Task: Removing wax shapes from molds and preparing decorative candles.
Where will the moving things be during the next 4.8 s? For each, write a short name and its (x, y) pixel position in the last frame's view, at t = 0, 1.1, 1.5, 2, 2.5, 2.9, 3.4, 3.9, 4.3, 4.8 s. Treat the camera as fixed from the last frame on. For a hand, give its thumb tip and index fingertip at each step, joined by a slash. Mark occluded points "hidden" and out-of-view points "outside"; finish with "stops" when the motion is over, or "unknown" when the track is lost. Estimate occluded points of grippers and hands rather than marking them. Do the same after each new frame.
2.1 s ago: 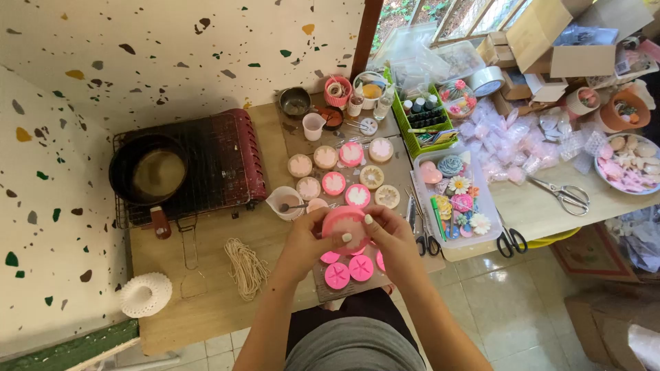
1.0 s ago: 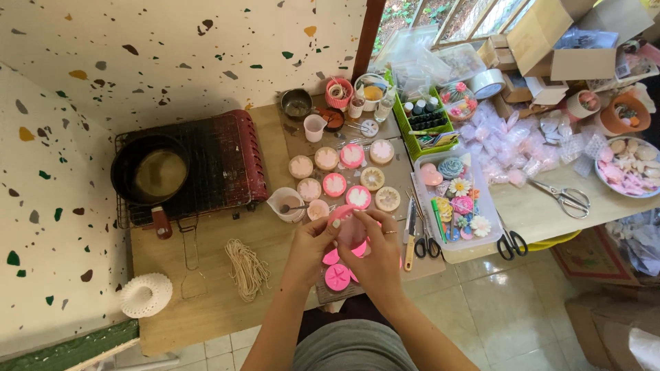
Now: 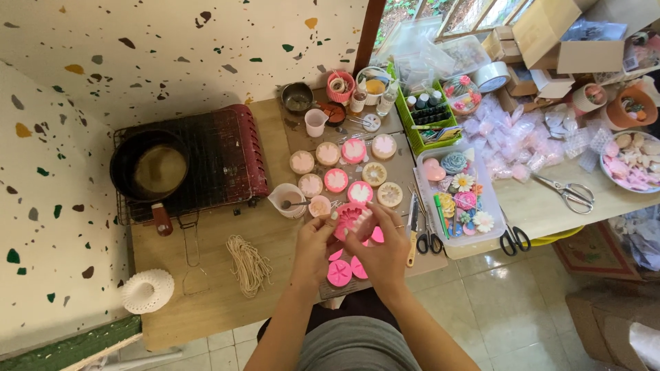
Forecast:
pink silicone flower mold: (348, 220) (392, 183) (376, 176) (389, 167) (389, 167) (389, 167) (389, 167) (389, 167) (389, 167) (382, 165)
pale pink wax flower: (363, 224) (469, 196) (490, 183) (484, 183) (509, 173) (509, 175) (504, 180) (465, 211) (456, 214) (460, 213)
left hand: (334, 215)/(340, 217) (383, 182)/(378, 183) (369, 172)/(364, 169) (467, 167)/(487, 174) (482, 153)/(507, 163) (486, 154)/(510, 165) (478, 159)/(502, 170) (382, 204)/(387, 210) (350, 240)/(354, 244) (328, 271)/(337, 277)
right hand: (353, 232)/(370, 202) (492, 185)/(467, 188) (509, 169)/(490, 177) (505, 168)/(498, 175) (515, 182)/(520, 153) (515, 187)/(519, 158) (511, 189)/(514, 162) (466, 219)/(471, 198) (458, 224)/(461, 201) (389, 170)/(390, 163)

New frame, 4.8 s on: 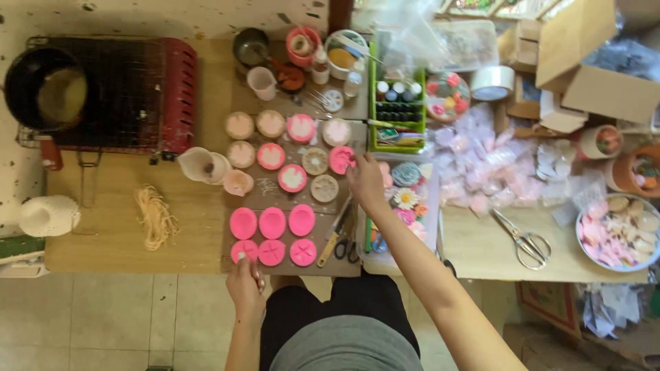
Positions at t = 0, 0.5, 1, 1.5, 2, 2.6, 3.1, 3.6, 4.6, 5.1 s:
pink silicone flower mold: (341, 159) (328, 153) (236, 246) (214, 241) (250, 216) (293, 237) (297, 238) (296, 237) (349, 165) (342, 162)
left hand: (244, 257)/(252, 265) (233, 240)/(242, 242) (230, 234)/(236, 237) (204, 234)/(215, 233) (241, 217)/(252, 205) (290, 234)/(298, 210) (299, 241)/(299, 214) (303, 251)/(296, 220) (264, 225)/(270, 220) (217, 257)/(225, 250)
right hand: (349, 167)/(352, 159) (330, 161)/(338, 151) (274, 193)/(278, 187) (276, 187)/(282, 187) (267, 235)/(267, 226) (310, 250)/(331, 235) (314, 247)/(335, 233) (315, 243)/(331, 232) (357, 156)/(351, 150) (352, 153)/(349, 152)

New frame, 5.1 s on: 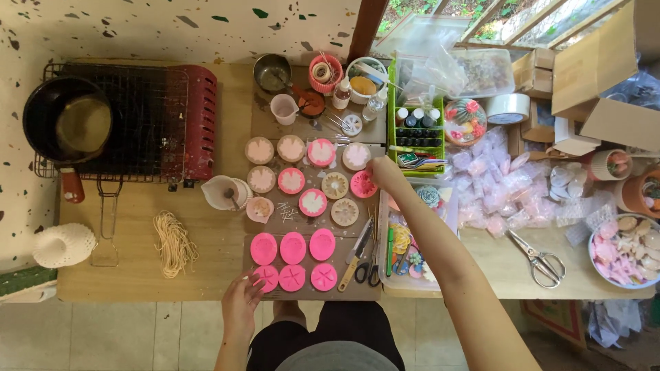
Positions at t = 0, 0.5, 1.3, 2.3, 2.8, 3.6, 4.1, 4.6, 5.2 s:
pink silicone flower mold: (363, 183) (367, 170) (363, 177) (370, 182) stops
beige silicone flower mold: (356, 157) (356, 157) (356, 157) (356, 149) (330, 247) (344, 289) (351, 286) stops
pale pink wax flower: (356, 156) (356, 156) (356, 156) (355, 148) (325, 245) (340, 284) (347, 282) (346, 283) (353, 287)
left hand: (244, 280)/(250, 272) (246, 281)/(250, 274) (242, 283)/(252, 281) (301, 256)/(305, 254) (336, 248)/(334, 231) (355, 296)/(357, 271) (353, 281)/(361, 266) (353, 297)/(358, 260) (361, 310)/(370, 276)
right hand: (371, 174)/(368, 173) (366, 180)/(370, 172) (365, 167)/(365, 165) (360, 154)/(374, 137) (353, 261)/(354, 238) (380, 278)/(374, 280) (377, 291)/(367, 285) (367, 301)/(365, 292) (387, 297)/(373, 285)

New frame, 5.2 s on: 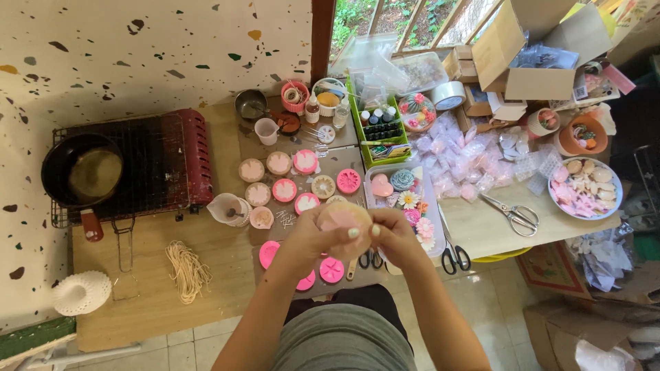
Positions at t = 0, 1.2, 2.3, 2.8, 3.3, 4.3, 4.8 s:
beige silicone flower mold: (343, 228) (347, 224) (345, 212) (348, 226) (346, 223) (347, 205) (347, 217)
pale pink wax flower: (343, 225) (345, 223) (349, 215) (349, 232) (347, 227) (348, 209) (347, 223)
left hand: (353, 236)/(355, 218) (353, 225)/(354, 206) (342, 203)/(347, 200) (343, 219)/(352, 215) (339, 213)/(348, 214) (328, 200)/(340, 199) (323, 207)/(337, 204)
right hand: (374, 233)/(363, 235) (370, 232)/(364, 235) (356, 240)/(355, 228) (372, 239)/(358, 230) (362, 243)/(353, 234) (357, 230)/(351, 222) (377, 196)/(354, 201)

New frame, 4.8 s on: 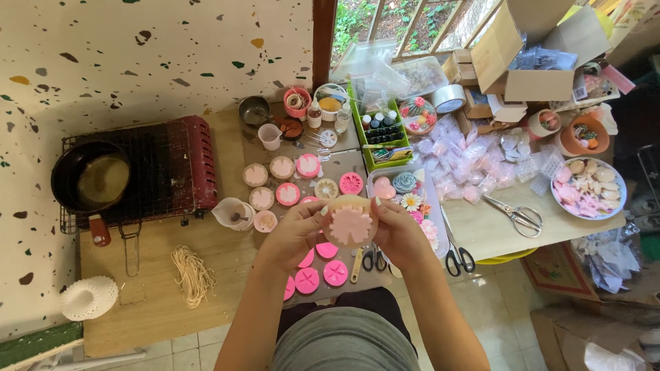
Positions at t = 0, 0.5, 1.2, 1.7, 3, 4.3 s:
beige silicone flower mold: (350, 220) (349, 214) (346, 206) (349, 204) (340, 221) (367, 231)
pale pink wax flower: (350, 225) (349, 218) (353, 214) (359, 210) (428, 230) (415, 246)
left hand: (326, 209)/(340, 206) (327, 207)/(340, 205) (335, 209)/(343, 206) (336, 208)/(343, 205) (327, 224)/(331, 221) (302, 245)/(308, 244)
right hand: (379, 198)/(356, 203) (374, 201)/(356, 202) (341, 226)/(357, 189) (346, 217)/(366, 188) (436, 229)/(430, 222) (381, 237)/(381, 235)

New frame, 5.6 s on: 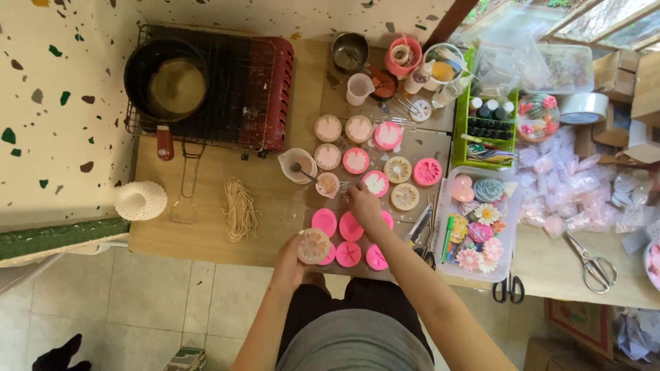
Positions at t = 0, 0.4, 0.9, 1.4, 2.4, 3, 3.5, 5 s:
beige silicone flower mold: (312, 245) (328, 229) (401, 234) (455, 245) (461, 246) (453, 248) (462, 259) (470, 270)
left hand: (300, 236)/(310, 233) (309, 227)/(316, 223) (378, 226)/(389, 218) (428, 244)/(438, 233) (443, 254)/(442, 236) (427, 242)/(429, 233) (445, 259)/(442, 233) (449, 278)/(433, 245)
right hand: (351, 198)/(350, 192) (348, 195)/(350, 189) (420, 255)/(434, 241) (468, 262)/(501, 258) (472, 259)/(504, 258) (480, 265)/(496, 254) (484, 278)/(498, 262) (482, 282)/(524, 278)

